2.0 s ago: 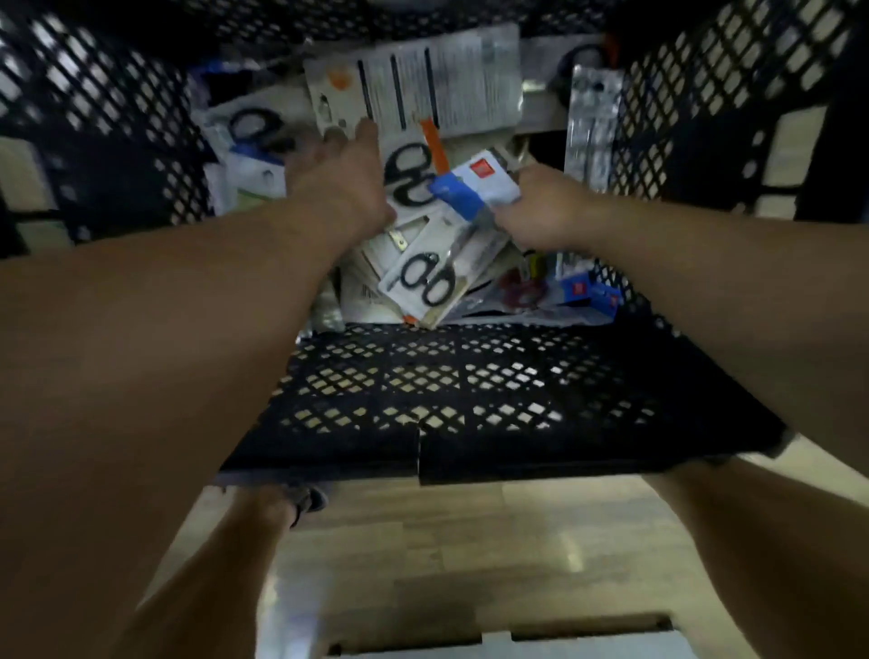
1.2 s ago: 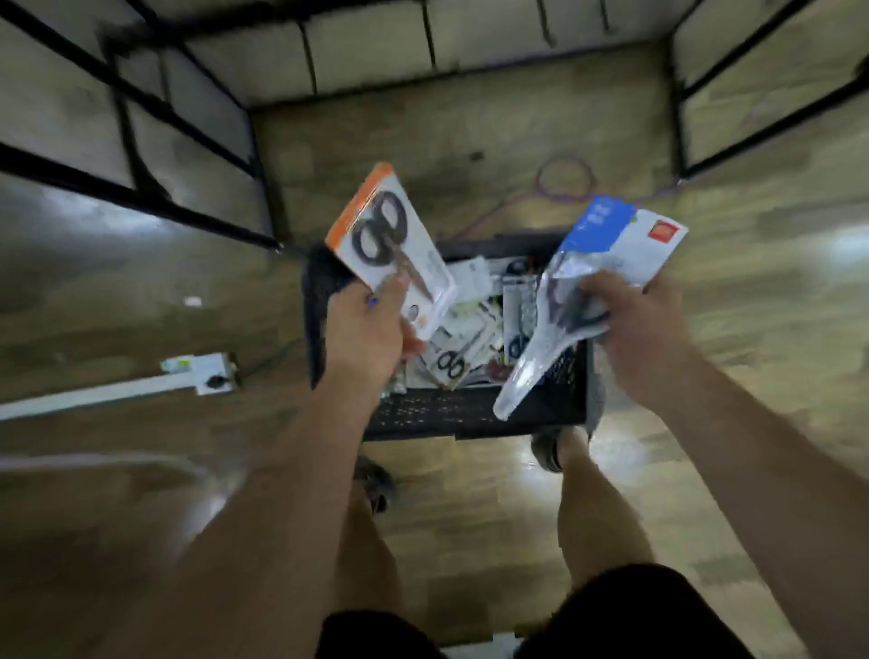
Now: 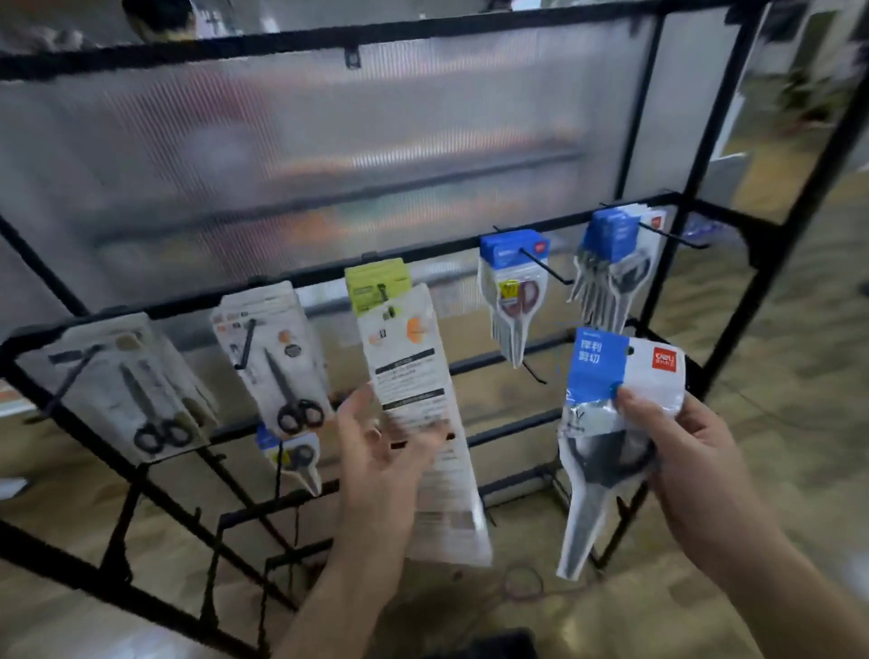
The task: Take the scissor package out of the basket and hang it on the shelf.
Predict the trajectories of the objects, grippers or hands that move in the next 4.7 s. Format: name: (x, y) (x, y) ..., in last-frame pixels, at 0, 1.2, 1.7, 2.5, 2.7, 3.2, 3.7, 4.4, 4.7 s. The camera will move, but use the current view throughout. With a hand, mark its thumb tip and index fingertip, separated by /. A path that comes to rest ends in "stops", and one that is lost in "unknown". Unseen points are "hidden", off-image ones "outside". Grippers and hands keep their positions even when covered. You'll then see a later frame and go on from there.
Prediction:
white and orange scissors package: (421, 424) (619, 325) (669, 311) (652, 299) (639, 301) (544, 349) (302, 456) (267, 402) (275, 374)
blue and white scissors package: (608, 435) (676, 354) (701, 319) (656, 295) (638, 277) (626, 272) stops
left hand: (449, 424)/(388, 380) (628, 335)/(626, 327) (668, 317)/(657, 307) (653, 308)/(632, 299) (639, 311)/(619, 303) (529, 357)/(536, 339) (287, 444)/(284, 432) (252, 383)/(261, 400) (258, 354)/(263, 381)
right hand: (623, 398)/(603, 386) (696, 301)/(679, 301) (726, 254)/(708, 262) (675, 242)/(663, 248) (652, 231)/(649, 245) (628, 296)/(639, 285) (405, 466)/(405, 412) (363, 530)/(373, 470) (398, 549)/(406, 493)

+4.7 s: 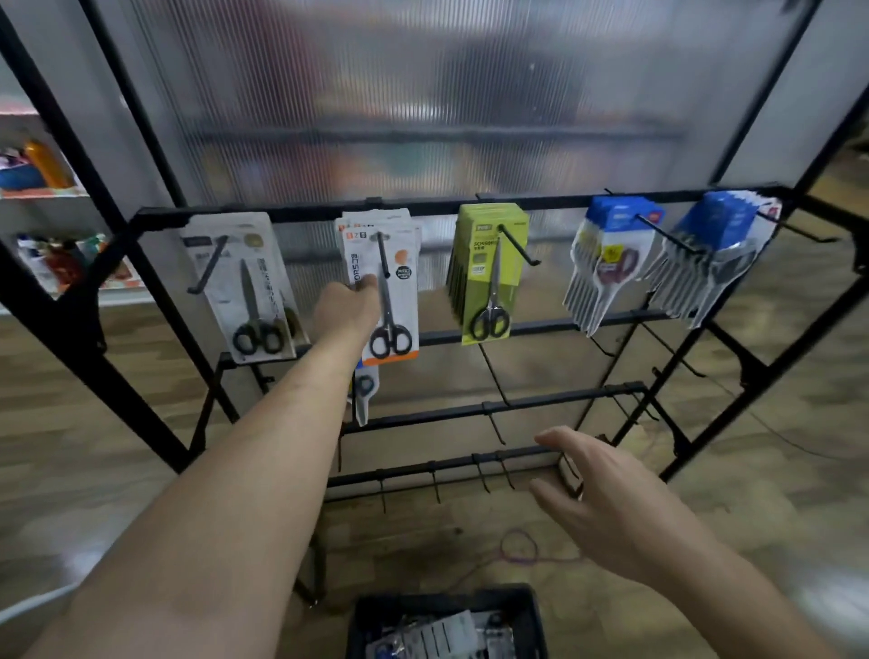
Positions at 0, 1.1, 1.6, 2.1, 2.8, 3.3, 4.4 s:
left hand: (370, 273)/(365, 302) (707, 566)/(654, 481) outside/(532, 586) outside/(436, 649) outside/(471, 652) outside outside
right hand: (529, 468)/(529, 421) (794, 579)/(767, 472) outside/(643, 557) outside/(575, 645) outside/(525, 636) outside outside

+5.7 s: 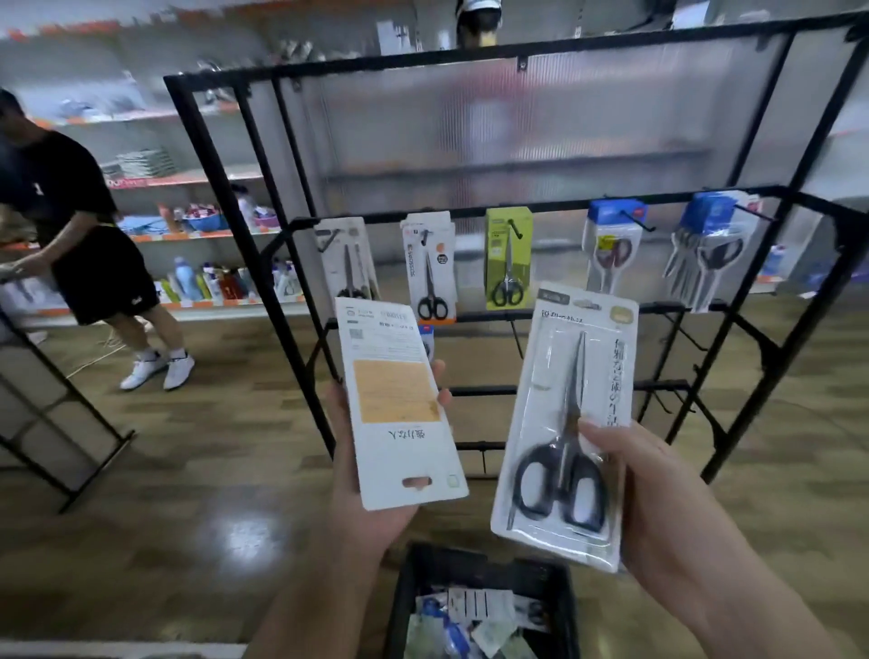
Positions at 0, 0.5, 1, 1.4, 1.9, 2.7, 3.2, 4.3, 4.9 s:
white scissors package with gold label: hidden (279, 455) (142, 511) (295, 504) (348, 485) (297, 396) (339, 351) (336, 367) (360, 281)
white scissors package with gold label: (568, 424) (453, 488) (309, 521) (479, 525) (515, 539) (409, 421) (442, 352) (421, 392) (463, 370)
right hand: (576, 429)/(552, 417) (470, 506)/(444, 464) (305, 552)/(293, 518) (481, 536)/(459, 515) (516, 515)/(494, 526) (405, 399)/(404, 424) (440, 333)/(430, 354) (416, 377)/(416, 396) (465, 356)/(457, 369)

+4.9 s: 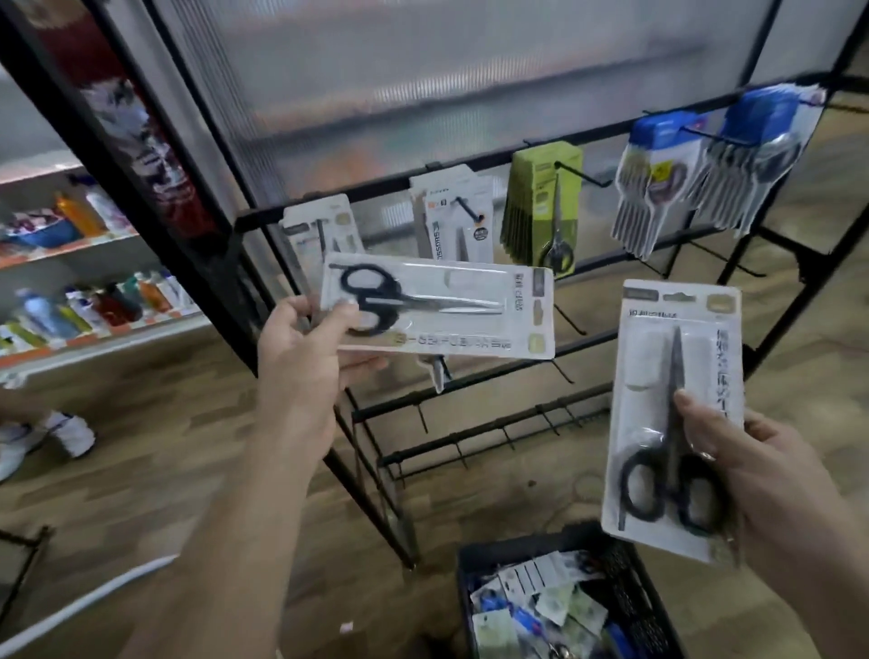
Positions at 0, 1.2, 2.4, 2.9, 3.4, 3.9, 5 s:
white scissors package with gold label: (437, 307) (417, 336) (339, 326) (350, 300) (331, 265) hidden hidden
white scissors package with gold label: (675, 419) (505, 317) (469, 304) (414, 333) (354, 334) (336, 278) (338, 277)
left hand: (353, 299)/(337, 297) (315, 366)/(317, 359) (333, 391)/(333, 369) (355, 348)/(354, 344) (344, 337)/(333, 336) (319, 327)/(320, 317) (608, 391)/(570, 341)
right hand: (677, 397)/(652, 414) (503, 288)/(495, 312) (475, 283)/(460, 299) (425, 325)/(407, 337) (355, 319)/(375, 351) (338, 273)/(358, 313) (721, 379)/(708, 315)

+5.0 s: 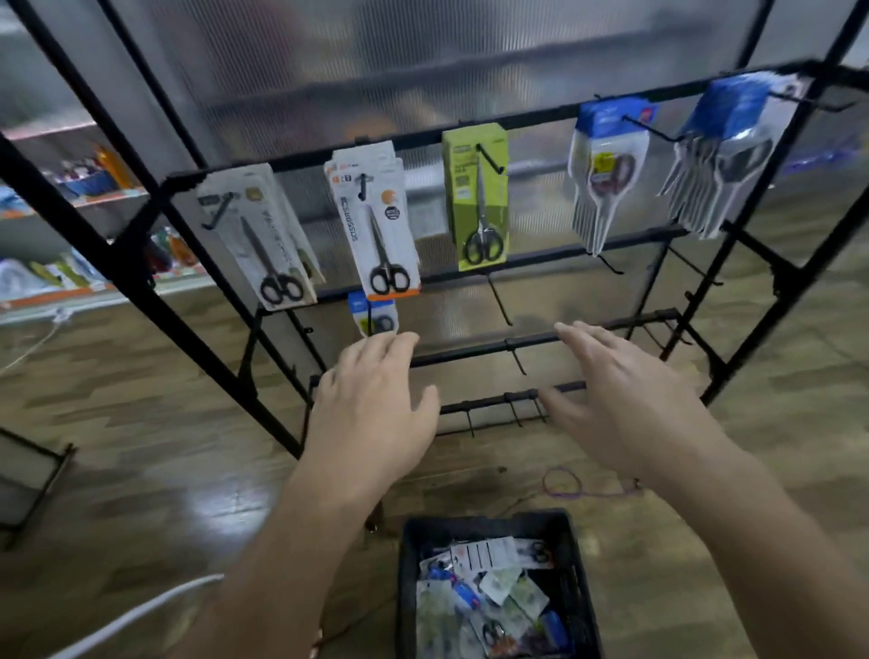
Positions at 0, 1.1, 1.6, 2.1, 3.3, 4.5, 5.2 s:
green scissors package: hidden hidden hidden hidden (433, 609) (484, 617) (472, 473)
green scissors package: hidden hidden hidden hidden (447, 608) (512, 611) (526, 480)
left hand: (431, 376)/(414, 324) (396, 450)/(387, 401) (438, 545)/(429, 500) (483, 604)/(471, 587) (443, 615)/(428, 611) (493, 625)/(495, 620) (489, 492)/(476, 467)
right hand: (540, 377)/(554, 312) (462, 468)/(488, 398) (499, 556)/(519, 502) (530, 609)/(540, 601) (447, 626)/(447, 626) (510, 605)/(516, 617) (533, 495)/(530, 493)

